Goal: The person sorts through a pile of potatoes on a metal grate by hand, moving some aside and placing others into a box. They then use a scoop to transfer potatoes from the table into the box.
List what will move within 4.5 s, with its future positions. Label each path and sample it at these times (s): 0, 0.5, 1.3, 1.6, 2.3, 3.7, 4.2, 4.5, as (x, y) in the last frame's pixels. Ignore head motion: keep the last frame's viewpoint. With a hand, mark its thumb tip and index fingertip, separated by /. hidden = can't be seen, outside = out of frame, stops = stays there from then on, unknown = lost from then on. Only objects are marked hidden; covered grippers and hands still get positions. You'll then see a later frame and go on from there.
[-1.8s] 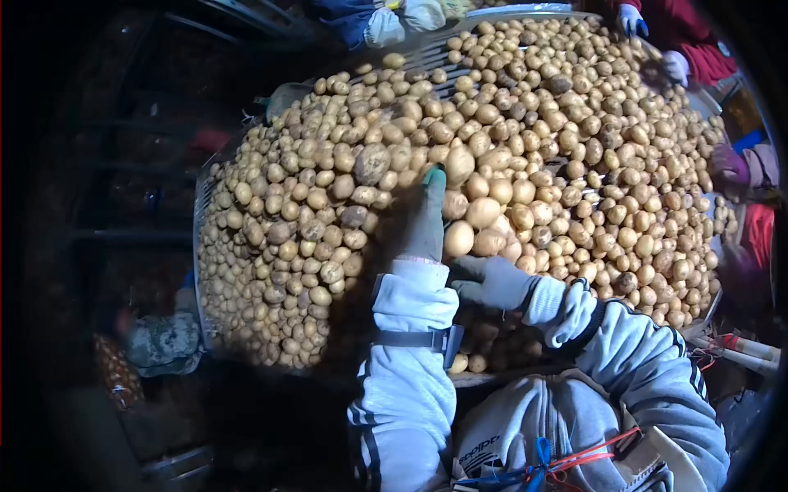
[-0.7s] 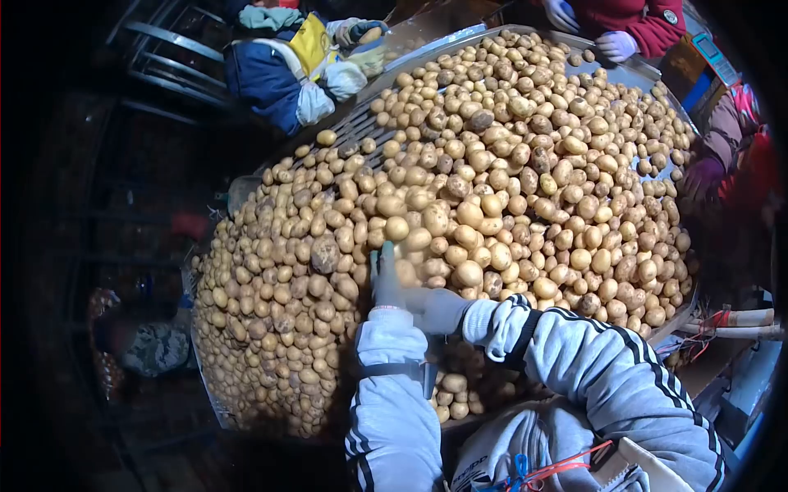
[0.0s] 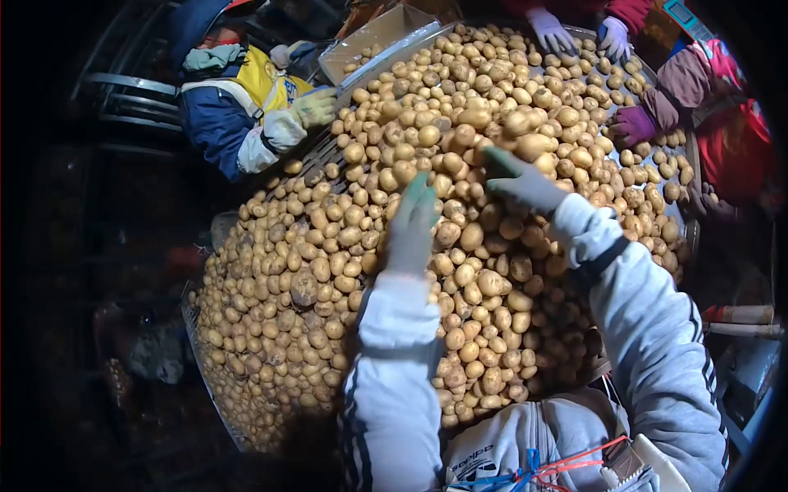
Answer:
pile of potatoes: (474, 172) (433, 257) (441, 262) (480, 242) (520, 186) (442, 212) (442, 215) (436, 216)
left hand: (427, 194)/(422, 177) (398, 318)/(364, 308) (384, 280)/(369, 269) (437, 251)/(424, 237) (562, 203)/(532, 172) (424, 253)/(411, 246) (405, 238)/(390, 226) (402, 229)/(388, 223)
right hand: (487, 188)/(483, 150) (457, 327)/(448, 321) (458, 339)/(450, 327) (463, 332)/(449, 304) (543, 234)/(538, 225) (450, 272)/(440, 242) (439, 264)/(441, 240) (433, 259)/(443, 244)

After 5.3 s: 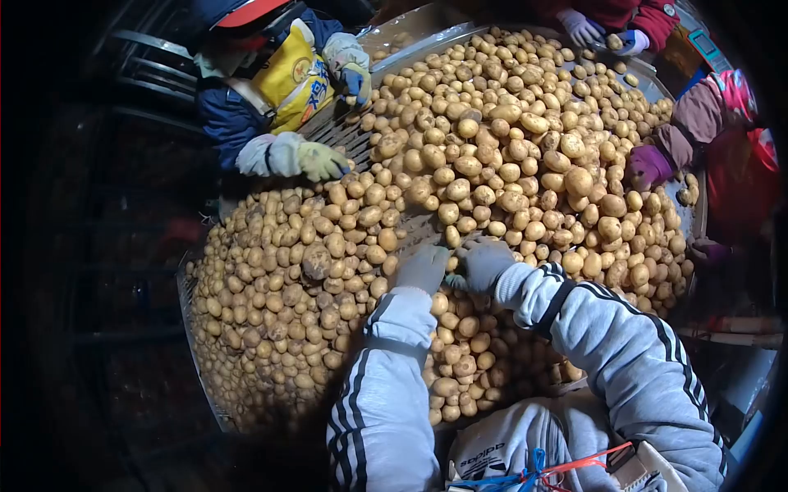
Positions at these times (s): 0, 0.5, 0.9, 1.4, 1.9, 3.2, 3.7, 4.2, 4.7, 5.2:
pile of potatoes: (462, 215) (476, 264) (475, 294) (471, 275) (490, 289) (532, 297) (544, 303) (551, 286) (573, 249) (561, 187)
left hand: (447, 259)/(441, 248) (430, 343)/(422, 317) (492, 374)/(479, 343) (452, 365)/(445, 344) (479, 352)/(462, 321) (532, 378)/(544, 359) (533, 379)/(547, 363) (532, 345)/(543, 323) (540, 310)/(566, 274) (552, 187)/(536, 150)
right hand: (448, 283)/(462, 257) (439, 358)/(443, 324) (515, 310)/(518, 279) (456, 331)/(458, 295) (508, 340)/(515, 305) (544, 401)/(539, 392) (555, 397)/(553, 387) (544, 379)/(538, 353) (570, 340)/(556, 313) (586, 202)/(579, 180)

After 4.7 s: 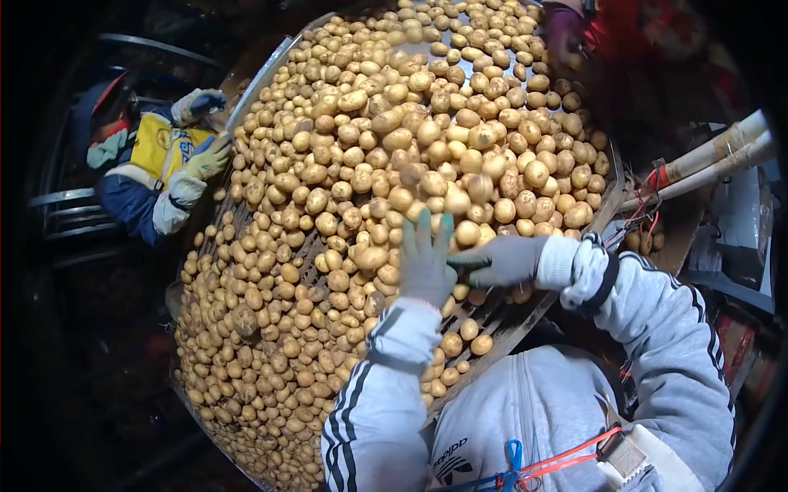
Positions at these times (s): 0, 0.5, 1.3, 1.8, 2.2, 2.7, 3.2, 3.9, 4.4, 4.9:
pile of potatoes: (443, 191) (411, 139) (377, 226) (375, 295) (378, 311) (381, 320) (377, 312) (372, 295) (372, 295) (379, 275)
left hand: (441, 266)/(444, 219) (386, 148)/(354, 124) (383, 296)/(369, 276) (375, 368)/(344, 361) (396, 405)/(367, 391) (429, 411)/(386, 392) (430, 405)/(385, 389) (402, 380)/(405, 368) (412, 396)/(403, 384) (391, 355)/(365, 331)
right hand: (476, 283)/(453, 262) (420, 141)/(411, 124) (391, 297)/(376, 277) (460, 365)/(460, 354) (475, 374)/(471, 365) (482, 370)/(475, 363) (482, 359)/(470, 364) (429, 373)/(426, 350) (481, 337)/(480, 340) (440, 351)/(411, 339)

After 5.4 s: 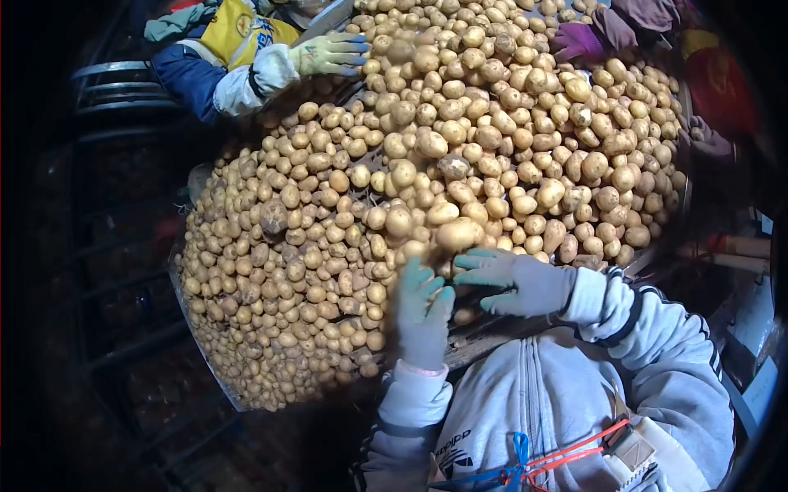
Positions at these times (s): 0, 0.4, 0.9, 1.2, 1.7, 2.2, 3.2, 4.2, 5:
pile of potatoes: (449, 209) (460, 203) (467, 168) (492, 130) (480, 75) (456, 151) (459, 135) (436, 156) (456, 158)
left hand: (449, 295)/(418, 264) (464, 277)/(425, 249) (447, 235)/(401, 198) (474, 161)/(439, 118) (450, 67)/(425, 52) (422, 216)/(406, 192) (428, 140)/(411, 130) (406, 210)/(403, 204) (415, 232)/(415, 222)
right hand: (487, 311)/(462, 285) (493, 321)/(468, 294) (493, 270)/(467, 239) (511, 211)/(488, 176) (496, 86)/(489, 71) (489, 213)/(479, 192) (479, 162)/(479, 150) (443, 214)/(443, 200) (427, 274)/(431, 254)

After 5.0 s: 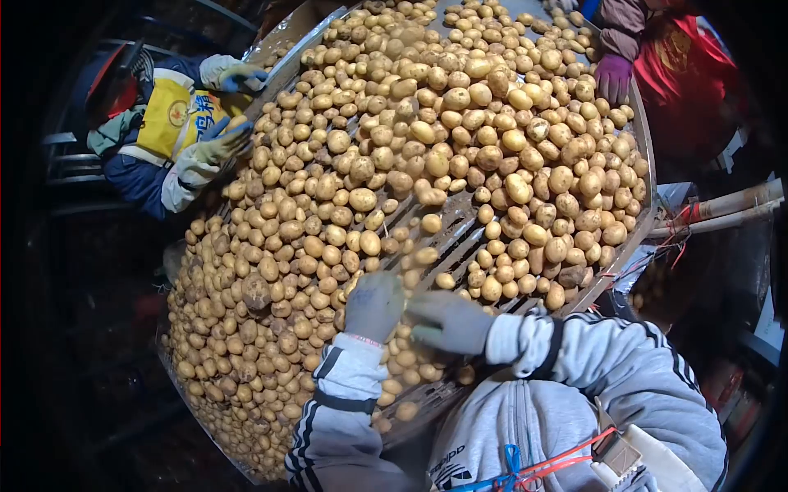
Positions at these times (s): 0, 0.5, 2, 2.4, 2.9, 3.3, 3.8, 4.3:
pile of potatoes: (425, 203) (398, 194) (361, 286) (365, 320) (391, 331) (400, 337) (434, 311) (467, 279)
left hand: (401, 286)/(398, 275) (415, 259)/(409, 238) (362, 324)/(348, 309) (357, 380)/(343, 366) (402, 398)/(370, 382) (429, 395)/(405, 372) (457, 388)/(426, 359) (492, 361)/(461, 328)
right hand: (422, 326)/(421, 305) (425, 293)/(423, 254) (384, 318)/(370, 284) (403, 342)/(395, 318) (487, 379)/(482, 374) (464, 399)/(452, 395) (477, 417)/(464, 401) (529, 371)/(513, 350)

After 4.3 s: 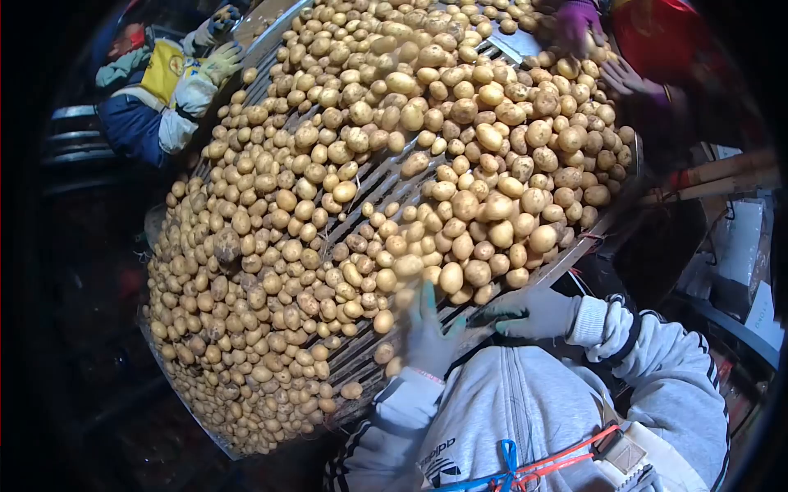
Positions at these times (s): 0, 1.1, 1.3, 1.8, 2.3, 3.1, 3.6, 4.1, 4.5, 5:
pile of potatoes: (437, 228) (461, 149) (455, 166) (464, 156) (463, 148) (476, 136) (460, 142) (456, 149) (354, 206) (333, 238)
left hand: (463, 318)/(430, 280) (443, 189)/(410, 155) (460, 224)/(445, 189) (468, 230)/(462, 192) (473, 192)/(454, 144) (467, 152)/(458, 113) (450, 167)/(447, 149) (452, 199)/(443, 193) (385, 276)/(375, 253) (375, 316)/(360, 292)
right hand: (504, 329)/(487, 306) (533, 163)/(515, 149) (513, 281)/(495, 269) (513, 259)/(493, 241) (507, 247)/(486, 222) (508, 224)/(486, 207) (505, 186)/(491, 170) (463, 235)/(457, 196) (426, 270)/(422, 239) (389, 288)/(386, 253)

